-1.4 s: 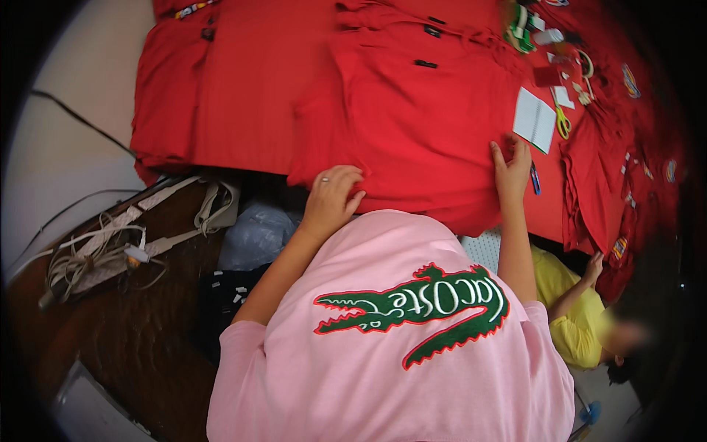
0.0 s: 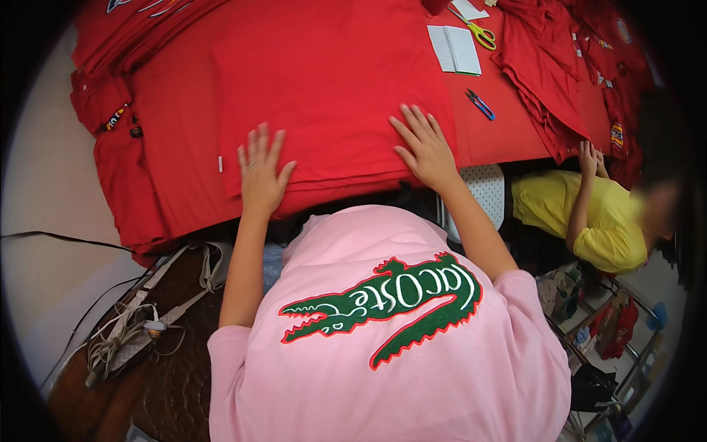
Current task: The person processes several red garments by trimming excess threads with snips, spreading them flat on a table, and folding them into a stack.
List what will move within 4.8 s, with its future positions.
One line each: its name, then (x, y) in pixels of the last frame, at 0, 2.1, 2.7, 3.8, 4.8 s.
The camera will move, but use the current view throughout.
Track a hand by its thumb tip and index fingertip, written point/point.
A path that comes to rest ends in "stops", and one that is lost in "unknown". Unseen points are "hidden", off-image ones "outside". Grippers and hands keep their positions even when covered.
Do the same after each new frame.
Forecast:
red sleeveless shirt: (337, 105) (314, 79) (333, 88) (349, 112) (204, 207)
left hand: (290, 157)/(277, 128) (215, 126)/(205, 119) (217, 196)/(214, 187) (232, 245)/(233, 240) (126, 205)/(116, 187)
right hand: (401, 141)/(399, 111) (431, 103)/(436, 78) (461, 119)/(458, 107) (518, 48)/(516, 40) (118, 209)/(101, 195)

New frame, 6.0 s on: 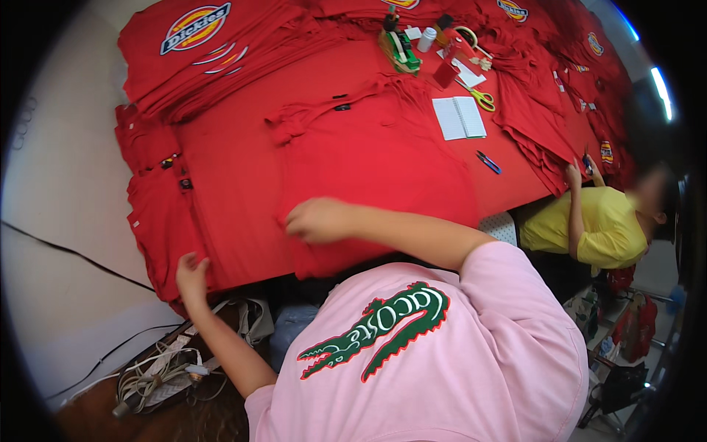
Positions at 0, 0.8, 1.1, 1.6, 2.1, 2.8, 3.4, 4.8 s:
red sleeveless shirt: (376, 171) (404, 170) (415, 188) (457, 204) (472, 129) (414, 208) (259, 212) (174, 230)
red sleeveless shirt: hidden hidden (404, 117) (404, 117) (404, 117) (404, 117) (404, 117) (374, 177)
left hand: (205, 261)/(193, 253) (276, 230)/(275, 228) (279, 259)/(281, 250) (236, 288)/(242, 270) (172, 235)/(186, 208) (185, 278)/(187, 266) (170, 158)/(170, 159) (278, 208)/(267, 208)
right hand: (307, 236)/(300, 232) (458, 170)/(464, 165) (481, 187)/(481, 185) (523, 175)/(521, 179) (568, 79)/(557, 66) (540, 94)/(536, 83) (370, 184)/(355, 166) (443, 173)/(449, 170)

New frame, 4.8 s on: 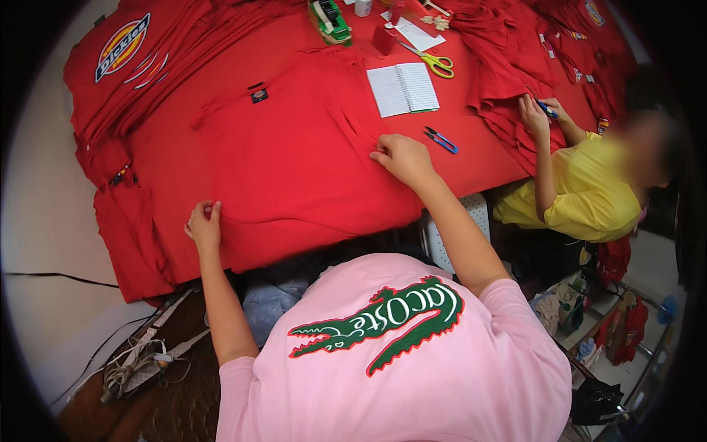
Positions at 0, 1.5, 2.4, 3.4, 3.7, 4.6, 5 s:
red sleeveless shirt: (304, 166) (330, 195) (313, 197) (289, 146) (311, 182) (303, 170) (310, 172)
blue thread snips: (441, 140) (405, 123) (401, 100) (432, 27) (417, 186) (405, 139) (424, 129)
left hand: (216, 207)/(208, 208) (270, 165)/(258, 134) (206, 164)/(222, 159) (137, 134)/(153, 113) (246, 234)/(244, 224) (222, 210)/(222, 199) (222, 203)/(214, 191)
right hand: (376, 156)/(384, 151) (412, 124)/(404, 123) (390, 107)/(393, 108) (411, 40)/(414, 34) (410, 189)/(407, 190) (391, 148)/(397, 142) (406, 133)/(407, 127)

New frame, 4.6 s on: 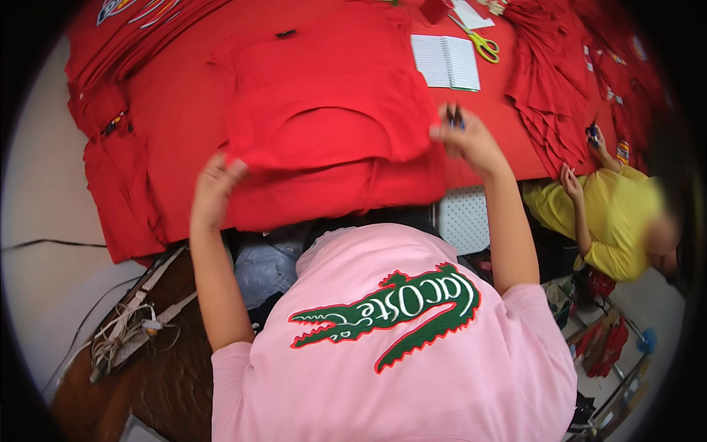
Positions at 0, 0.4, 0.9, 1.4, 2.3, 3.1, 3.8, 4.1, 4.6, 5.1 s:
red sleeveless shirt: (329, 127) (335, 130) (328, 145) (325, 82) (315, 99) (315, 65) (323, 71) (334, 50) (318, 71) (303, 74)
blue thread snips: (455, 118) (470, 110) (504, 138) outside (456, 152) (479, 99) (425, 187) (447, 203) (475, 142) (471, 108)
left hand: (232, 161)/(232, 148) (230, 152)/(222, 139) (188, 205)/(180, 203) (159, 51)/(154, 41) (218, 206)/(203, 196) (197, 148)/(195, 138) (380, 118)/(383, 82) (397, 85)/(396, 73) (347, 193)/(355, 173) (308, 147)/(306, 135)
right hand: (436, 123)/(442, 118) (447, 110)/(448, 104) (488, 142)/(491, 138) outside (455, 146)/(450, 133) (469, 100)/(466, 91) (422, 194)/(418, 171) (440, 196)/(437, 187) (473, 143)/(475, 132) (324, 100)/(318, 78)

